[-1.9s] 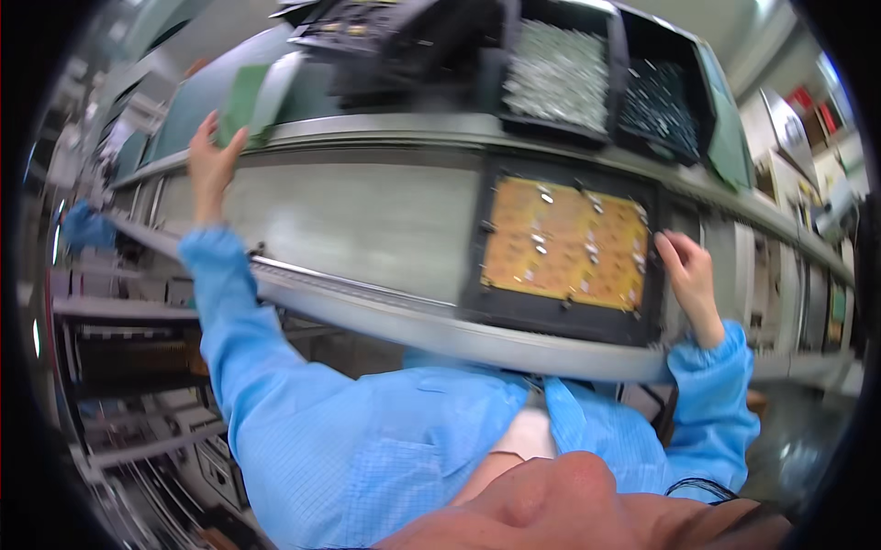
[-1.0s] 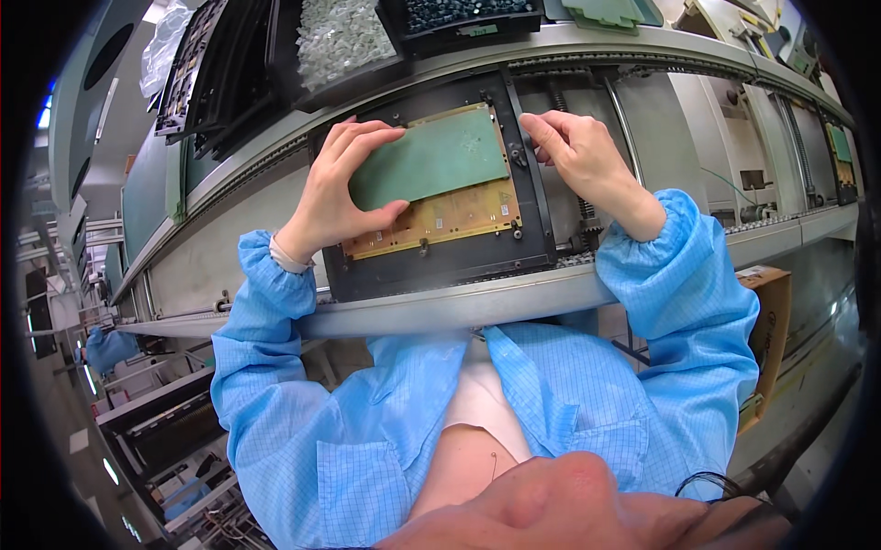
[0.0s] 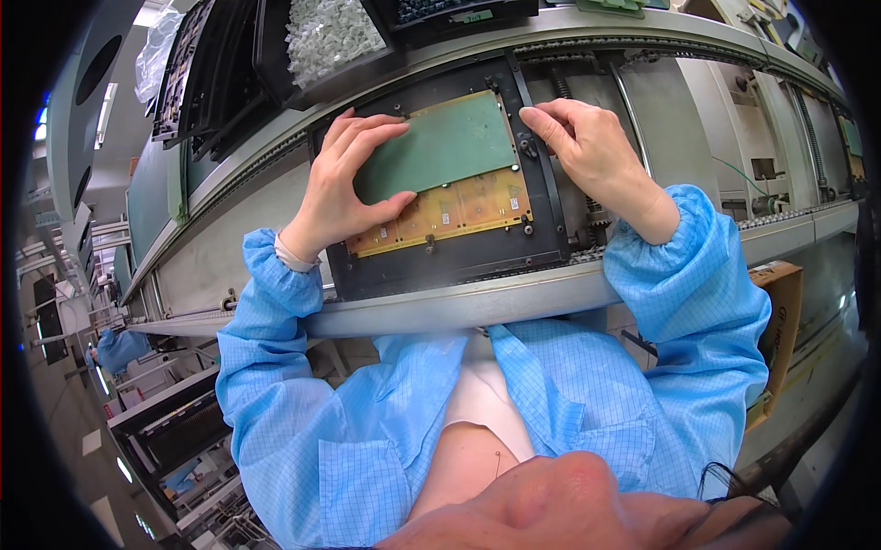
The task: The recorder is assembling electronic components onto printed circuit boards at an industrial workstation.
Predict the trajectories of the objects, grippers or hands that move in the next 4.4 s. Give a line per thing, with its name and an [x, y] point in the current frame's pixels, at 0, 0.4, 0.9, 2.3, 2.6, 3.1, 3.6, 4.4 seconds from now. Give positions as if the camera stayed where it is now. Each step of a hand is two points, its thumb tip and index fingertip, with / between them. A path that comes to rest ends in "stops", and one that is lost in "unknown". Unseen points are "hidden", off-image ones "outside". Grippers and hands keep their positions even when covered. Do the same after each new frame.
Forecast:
green rectangular cover plate: [438, 151] [375, 160] [191, 168] [161, 308] [169, 356] hidden hidden [78, 336]
black PCB carrier tray: [443, 181] [443, 181] [443, 181] [310, 254] [307, 308] hidden hidden [81, 362]
yellow circuit board panel: [440, 177] [440, 177] [440, 177] [307, 253] [310, 307] hidden hidden [90, 345]
black PCB carrier tray: [186, 66] [186, 66] [186, 66] [186, 66] [186, 66] [147, 113] [126, 128] [238, 366]
left hand: [403, 192]/[404, 129] [388, 201]/[383, 136] [309, 217]/[290, 151] [246, 286]/[252, 260] [257, 338]/[269, 296] [194, 300]/[197, 285] [94, 228]/[105, 217] [177, 394]/[168, 369]
right hand: [524, 114]/[532, 110] [506, 119]/[521, 114] [480, 113]/[489, 86] [247, 277]/[229, 261] [118, 256]/[115, 242] [103, 102]/[110, 78] [112, 68]/[126, 50] [228, 380]/[226, 336]

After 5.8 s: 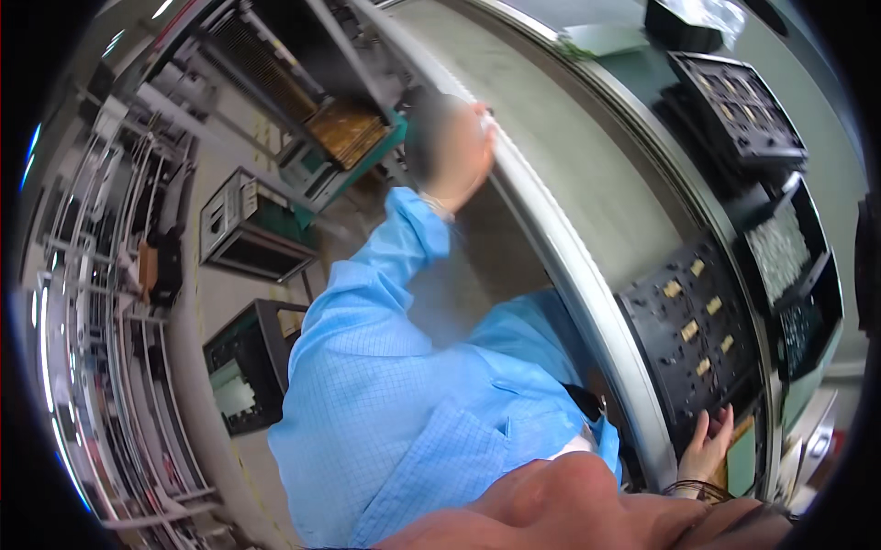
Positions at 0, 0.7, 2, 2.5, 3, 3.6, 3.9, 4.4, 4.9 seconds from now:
yellow circuit board panel: [348, 133] [340, 128] [705, 333] [673, 311] [671, 318] [686, 324] stops
left hand: [494, 129]/[484, 109] [361, 147]/[358, 140] [708, 287]/[733, 269] [681, 283]/[701, 265] [659, 274]/[681, 261] [585, 287]/[594, 276] [594, 271]/[601, 273] [591, 279]/[600, 278] [614, 357]/[621, 336]
right hand: [708, 417]/[730, 404] [706, 399]/[721, 380] [724, 341]/[722, 320] [716, 351]/[724, 335] [688, 361]/[694, 354] [653, 416]/[664, 413] [646, 411]/[660, 410] [658, 400]/[658, 413] [686, 374]/[692, 380]

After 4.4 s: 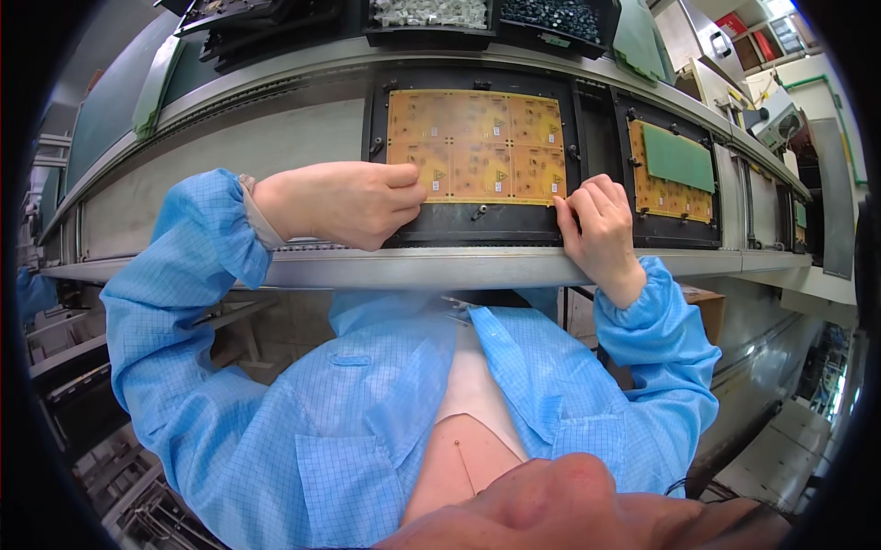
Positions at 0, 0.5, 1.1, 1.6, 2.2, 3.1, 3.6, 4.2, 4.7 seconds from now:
black PCB carrier tray: [474, 153] [474, 153] [474, 153] [474, 153] [481, 149] [426, 154] stops
yellow circuit board panel: [476, 147] [476, 147] [476, 147] [476, 147] [483, 144] [427, 150] stops
small dark capacitor: hidden hidden hidden hidden hidden hidden [538, 16] [520, 97] [518, 103]
left hand: [374, 216]/[380, 203] [477, 226]/[460, 206] [485, 200]/[489, 194] [428, 153]/[429, 122] [416, 138]/[394, 128] [352, 72]/[344, 70] [467, 28]/[465, 24] [457, 22]/[457, 20] [468, 22]/[466, 19]
right hand: [561, 200]/[574, 209] [553, 156]/[565, 152] [501, 84]/[509, 81] [527, 99]/[537, 97] [591, 135]/[594, 132] [549, 23]/[550, 20] [543, 18]/[540, 16] [531, 103]/[520, 93] [527, 106]/[525, 90]

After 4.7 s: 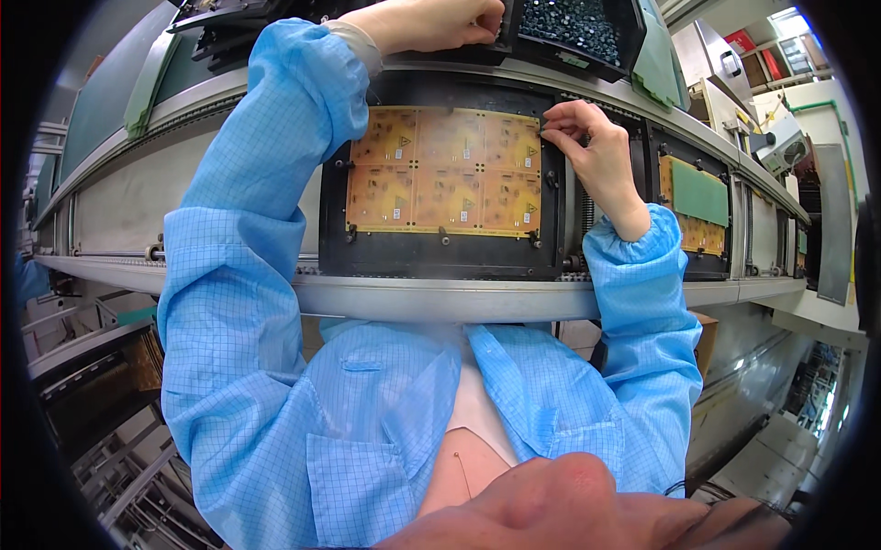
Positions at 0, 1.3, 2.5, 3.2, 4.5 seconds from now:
small dark capacitor: [542, 128] [549, 129] [559, 139] stops
small white connector: hidden [482, 16] [572, 132] [563, 130] [559, 129]
left hand: [500, 36]/[497, 32] [468, 17]/[461, 9] [528, 118]/[527, 117] [526, 119]/[523, 113] outside
right hand: [551, 131]/[550, 114] [544, 128]/[546, 117] [556, 4]/[555, 5] [585, 125]/[580, 113] [588, 132]/[576, 121]

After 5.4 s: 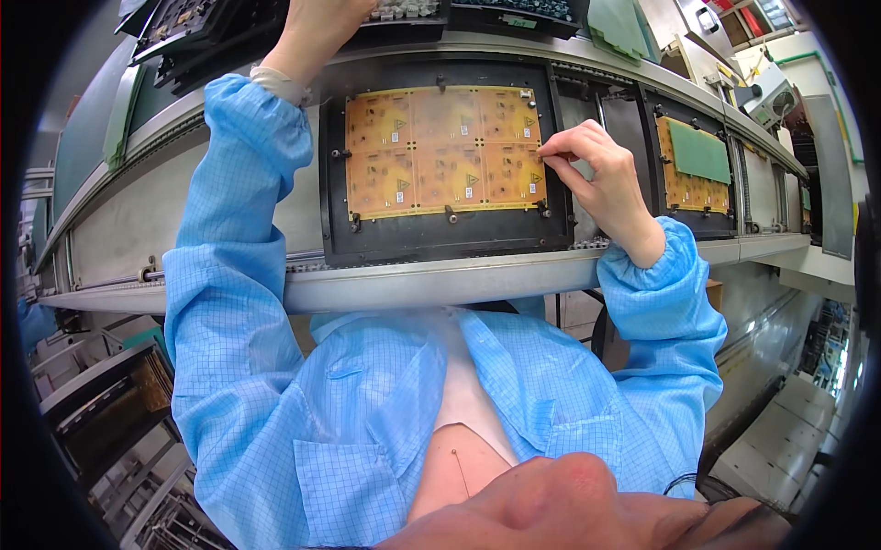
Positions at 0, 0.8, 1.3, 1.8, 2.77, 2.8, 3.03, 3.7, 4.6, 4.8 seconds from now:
small dark capacitor: [540, 154] [530, 142] [513, 158] stops
small white connector: hidden [400, 17] [459, 115] [479, 113] [508, 142] [510, 143] [510, 145] [511, 147] stops
small dark capacitor: hidden hidden hidden hidden hidden hidden hidden [530, 55] [535, 81] [525, 80]
left hand: outside [406, 22]/[414, 9] [447, 121]/[455, 113] [462, 122]/[470, 114] [484, 143]/[483, 137] [485, 144]/[485, 138] [485, 144]/[487, 138] [488, 142]/[490, 138] outside outside
right hand: [553, 158]/[547, 146] [553, 156]/[539, 131] [547, 119]/[533, 104] outside outside outside outside [535, 62]/[533, 52] [540, 81]/[527, 73] [537, 84]/[521, 76]

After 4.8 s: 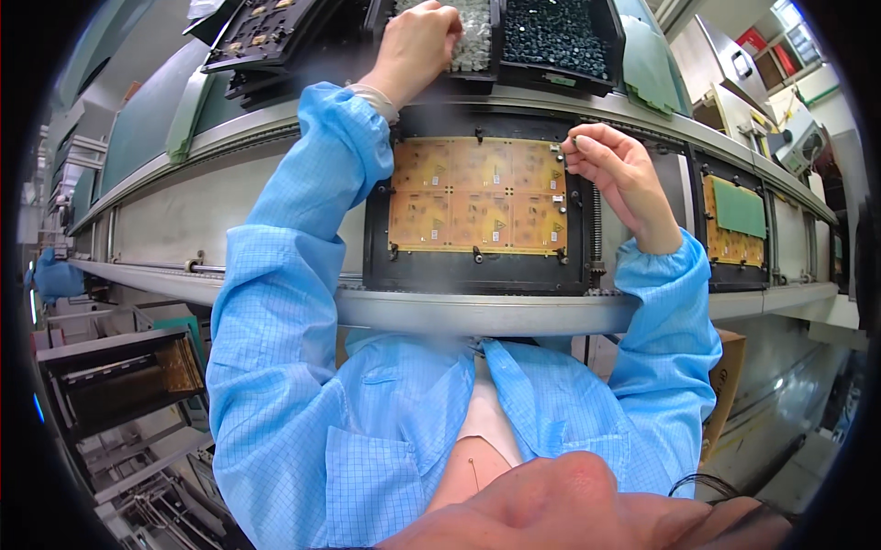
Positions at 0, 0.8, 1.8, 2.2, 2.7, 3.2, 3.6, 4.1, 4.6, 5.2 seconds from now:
small dark capacitor: [573, 137] [542, 155] [533, 149] [533, 148] [533, 146] [526, 152] stops
small white connector: hidden hidden [412, 104] [420, 104] [410, 109] [437, 129] [456, 136] [507, 126] [521, 137] [517, 137]
small dark capacitor: hidden hidden hidden hidden hidden hidden hidden [527, 48] [565, 137] [564, 142]
left hand: [457, 30]/[454, 27] [470, 23]/[473, 21] [424, 102]/[422, 96] [426, 104]/[425, 95] [418, 108]/[419, 97] [430, 131]/[442, 120] [449, 142]/[460, 134] [509, 129]/[499, 131] [516, 138]/[513, 131] [512, 139]/[509, 134]
right hand: [584, 141]/[570, 132] [555, 159]/[548, 150] [552, 147]/[553, 141] [553, 145]/[557, 138] [549, 143]/[562, 139] [556, 92]/[570, 88] [566, 38]/[570, 41] [538, 52]/[546, 54] [573, 140]/[570, 136] [570, 146]/[567, 142]

